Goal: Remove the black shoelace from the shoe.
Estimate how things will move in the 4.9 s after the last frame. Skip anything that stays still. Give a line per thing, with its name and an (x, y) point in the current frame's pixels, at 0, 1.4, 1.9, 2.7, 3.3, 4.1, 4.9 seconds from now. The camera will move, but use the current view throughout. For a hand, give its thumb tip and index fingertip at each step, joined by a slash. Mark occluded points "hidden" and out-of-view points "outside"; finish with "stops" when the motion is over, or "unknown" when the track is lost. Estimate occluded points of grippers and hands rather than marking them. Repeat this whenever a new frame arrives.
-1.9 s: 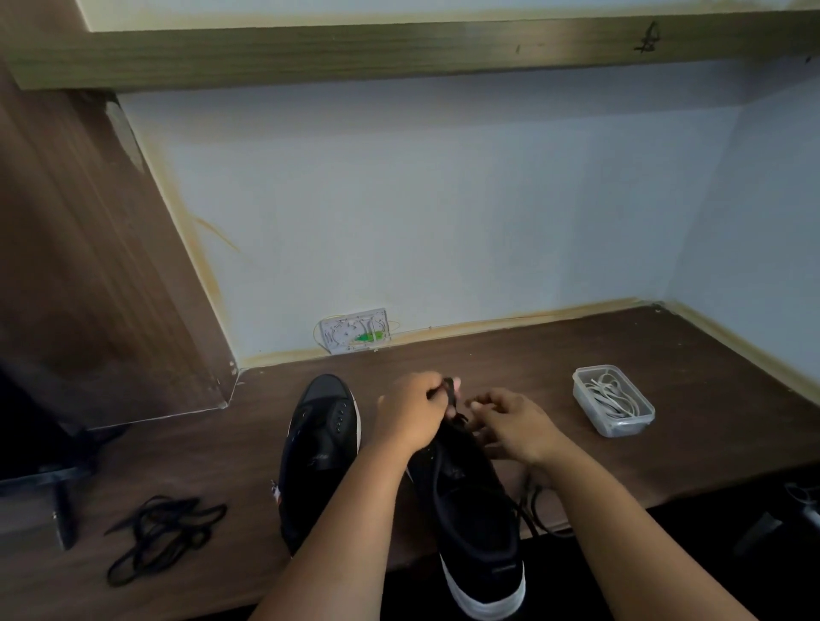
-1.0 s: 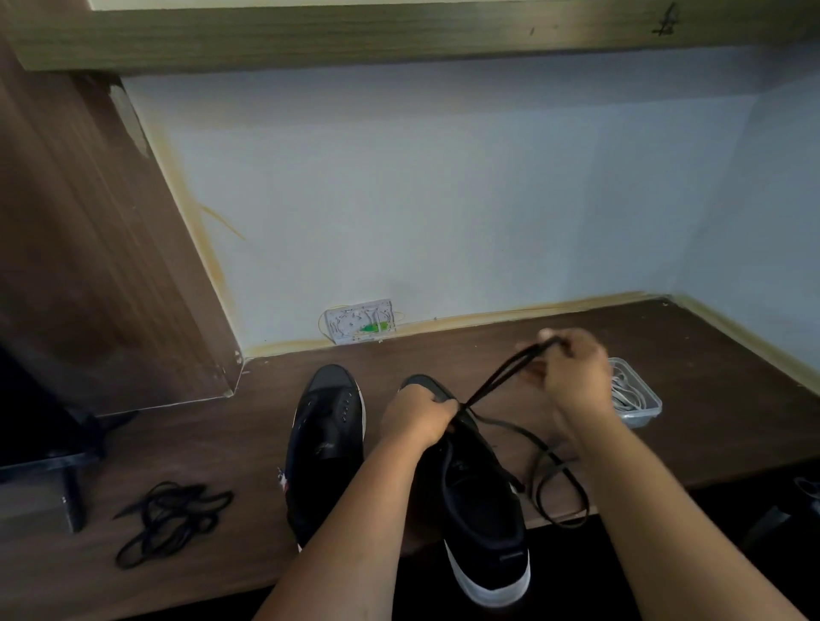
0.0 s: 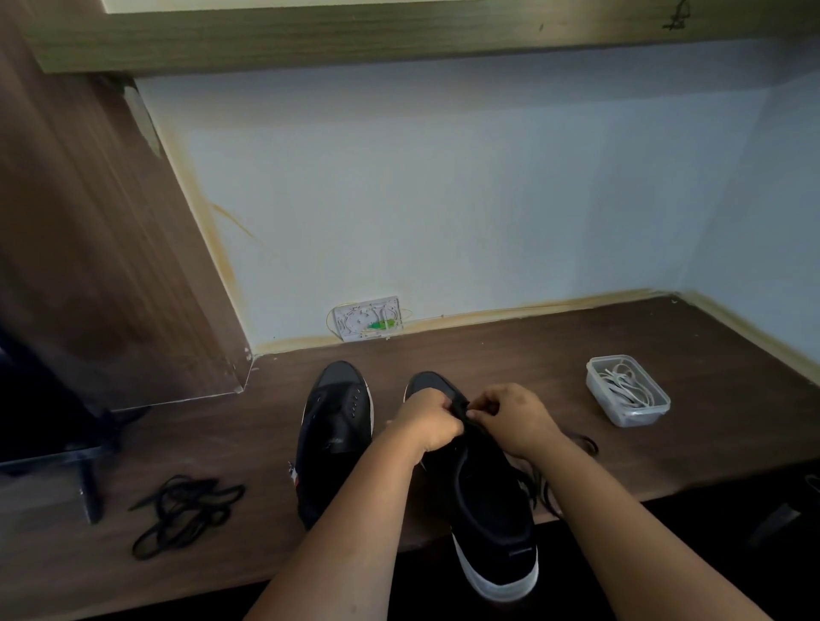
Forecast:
black shoelace: (532, 467) (564, 430) (534, 463) (492, 406) (489, 400) (470, 396) (295, 244)
left hand: (463, 432)/(463, 428) (456, 406)/(452, 423) (452, 413)/(459, 411) (436, 379)/(430, 370) (456, 391)/(449, 401) (469, 395)/(465, 387) (314, 281)/(320, 284)
right hand: (469, 408)/(468, 408) (474, 410)/(480, 417) (460, 408)/(476, 394) (502, 422)/(487, 404) (499, 405)/(494, 406) (500, 409)/(481, 391) (508, 410)/(482, 393)

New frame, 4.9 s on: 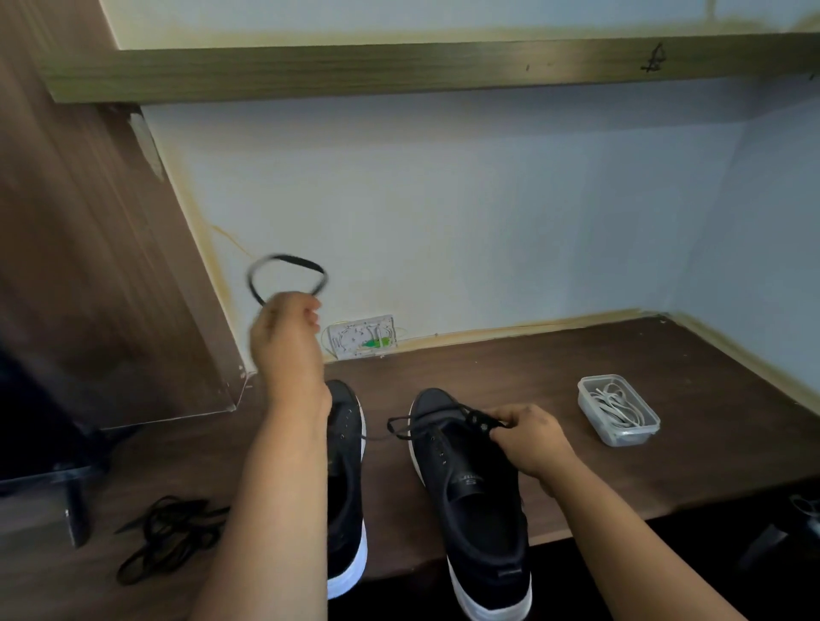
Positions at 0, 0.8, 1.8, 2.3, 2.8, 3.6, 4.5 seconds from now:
black shoelace: (292, 266) (532, 412) (407, 355) (494, 404) (391, 348) (454, 394) (444, 397)
left hand: (309, 302)/(316, 306) (409, 429)/(394, 436) (365, 307)/(372, 334) (447, 420)/(434, 425) (350, 314)/(358, 323) (439, 405)/(439, 424) (437, 418)/(434, 430)
right hand: (500, 430)/(474, 413) (547, 377)/(541, 398) (444, 438)/(455, 417) (458, 436)/(455, 421) (462, 436)/(454, 417) (450, 450)/(471, 433) (451, 446)/(473, 437)

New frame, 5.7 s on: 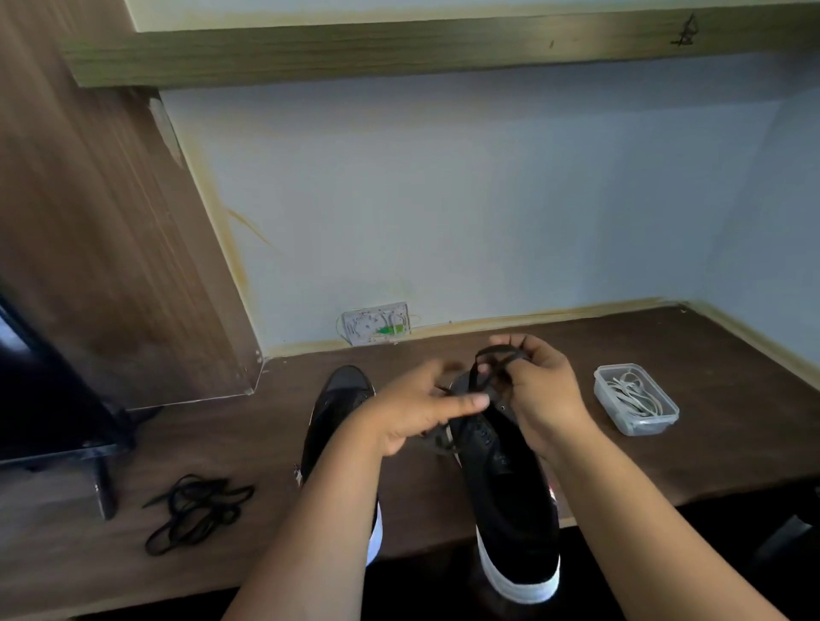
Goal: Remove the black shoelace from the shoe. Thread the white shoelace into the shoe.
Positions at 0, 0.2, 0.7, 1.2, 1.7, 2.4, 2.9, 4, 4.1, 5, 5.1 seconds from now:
black shoelace: (493, 359) (489, 336) (334, 381) (120, 514) (180, 500) outside hidden hidden hidden hidden hidden
black shoelace: (197, 510) (197, 510) (197, 510) (197, 510) (207, 518) outside hidden hidden hidden hidden hidden
left hand: (486, 397)/(474, 385) (470, 351)/(459, 386) (302, 356)/(329, 392) (99, 512)/(86, 507) (171, 515)/(134, 491) outside outside (399, 495)/(406, 436) (473, 497)/(464, 435) (576, 466)/(545, 433) (564, 450)/(539, 420)
right hand: (494, 362)/(488, 347) (498, 352)/(499, 334) (368, 446)/(381, 456) (112, 494)/(119, 487) (162, 490)/(222, 443) outside outside (410, 483)/(413, 463) (488, 478)/(481, 454) (651, 388)/(636, 384) (644, 397)/(631, 388)

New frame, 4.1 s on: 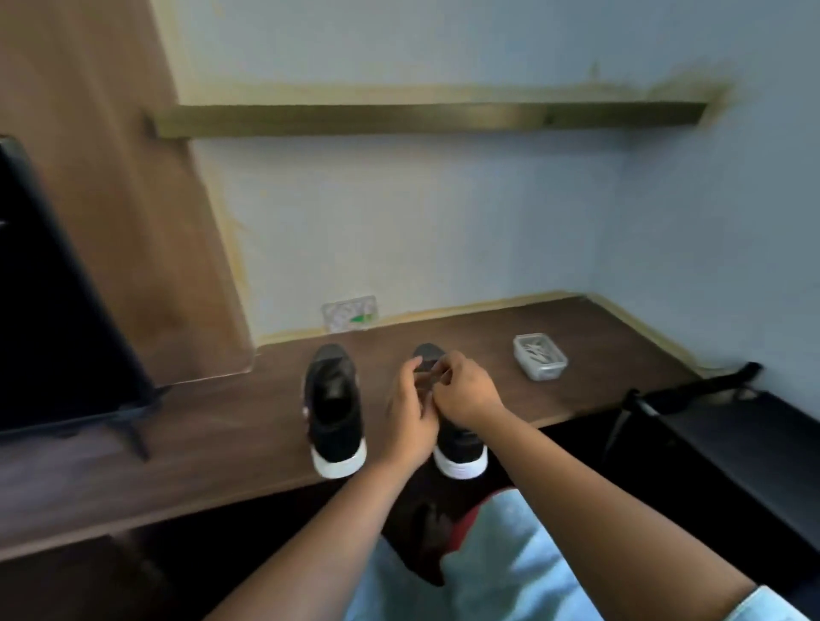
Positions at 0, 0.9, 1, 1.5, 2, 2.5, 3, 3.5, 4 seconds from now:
white shoelace: (539, 352) (537, 347) (535, 346) (549, 311) (557, 229) (580, 182) (587, 67) (478, 286) (330, 407)
left hand: (432, 395)/(426, 361) (495, 380)/(478, 367) (488, 372)/(474, 358) (499, 354)/(479, 329) (574, 263)/(538, 241) (550, 258)/(554, 266) (511, 260)/(523, 266) (466, 227)/(474, 216) (283, 317)/(302, 328)
right hand: (441, 383)/(436, 373) (550, 344)/(542, 343) (548, 351)/(540, 348) (562, 289)/(561, 301) (572, 168)/(565, 181) (669, 49)/(645, 69) outside (471, 207)/(476, 259) (359, 327)/(369, 363)

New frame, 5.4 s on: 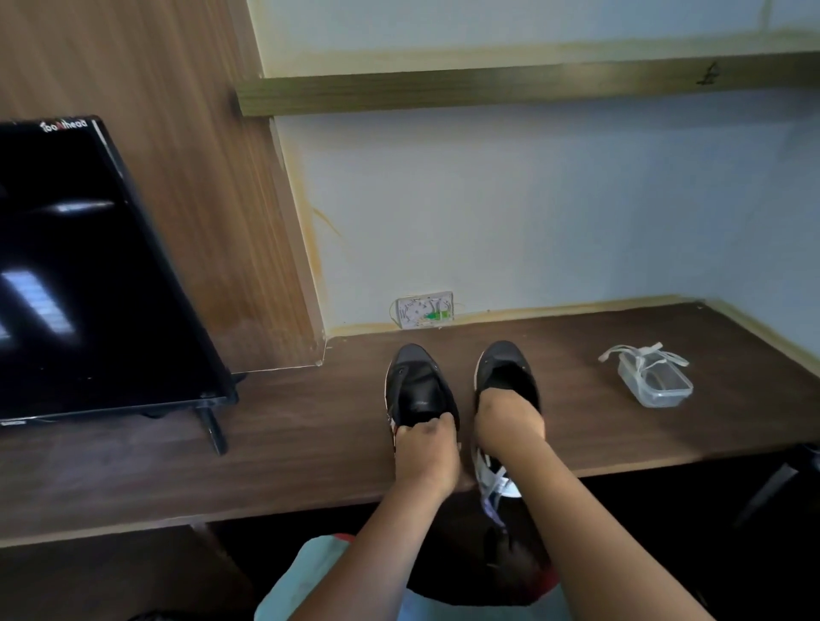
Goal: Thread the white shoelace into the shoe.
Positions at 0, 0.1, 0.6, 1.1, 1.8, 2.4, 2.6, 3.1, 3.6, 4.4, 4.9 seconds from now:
black sneaker with white sole: (506, 397) (491, 393) (492, 413) (473, 450) (467, 415) (429, 401) stops
black sneaker with white sole: (419, 399) (427, 398) (422, 398) (473, 380) (472, 368) (487, 391) stops
white shoelace: (491, 487) (480, 488) (530, 489) (632, 446) (559, 483) (528, 505) (542, 493) (474, 406) (415, 456) (421, 467) (437, 477)
left hand: (454, 430)/(446, 427) (457, 431)/(449, 429) (474, 424)/(461, 404) (417, 390)/(432, 384) (466, 384)/(396, 372) (452, 424)/(403, 382) (493, 431)/(454, 377) (416, 410)/(421, 419) (378, 399)/(382, 411) (250, 354)/(247, 352) (418, 396)/(429, 408)
right hand: (494, 419)/(489, 420) (476, 425)/(474, 430) (551, 400)/(562, 425) (713, 379)/(703, 381) (527, 377)/(531, 362) (499, 433)/(520, 434) (511, 372)/(520, 398) (545, 328)/(560, 347) (467, 415)/(467, 394) (614, 348)/(589, 353) (429, 412)/(437, 437)

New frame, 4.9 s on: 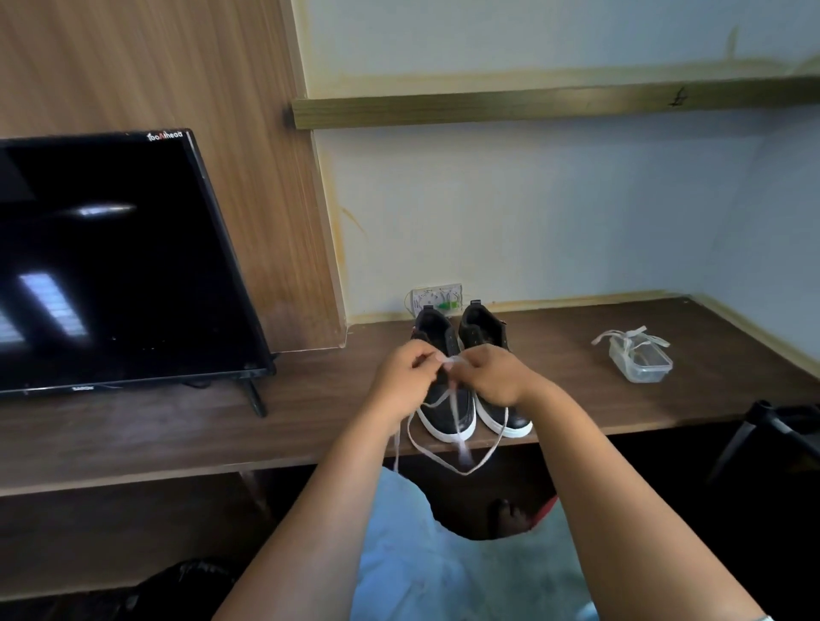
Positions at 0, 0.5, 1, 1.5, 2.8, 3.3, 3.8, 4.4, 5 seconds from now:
white shoelace: (454, 416) (465, 366) (445, 367) (452, 457) (433, 429) (432, 429) (451, 368) (463, 369) (464, 368)
left hand: (438, 353)/(447, 363) (365, 372)/(368, 392) (411, 362)/(426, 374) (405, 365)/(414, 390) (460, 358)/(460, 374) (437, 362)/(441, 360) (443, 365)/(435, 365) (456, 367)/(446, 365) (455, 363)/(446, 367)
right hand: (447, 366)/(454, 384) (542, 344)/(529, 354) (502, 321)/(489, 331) (488, 364)/(472, 375) (446, 381)/(452, 376) (460, 376)/(472, 353) (471, 368)/(467, 361) stops

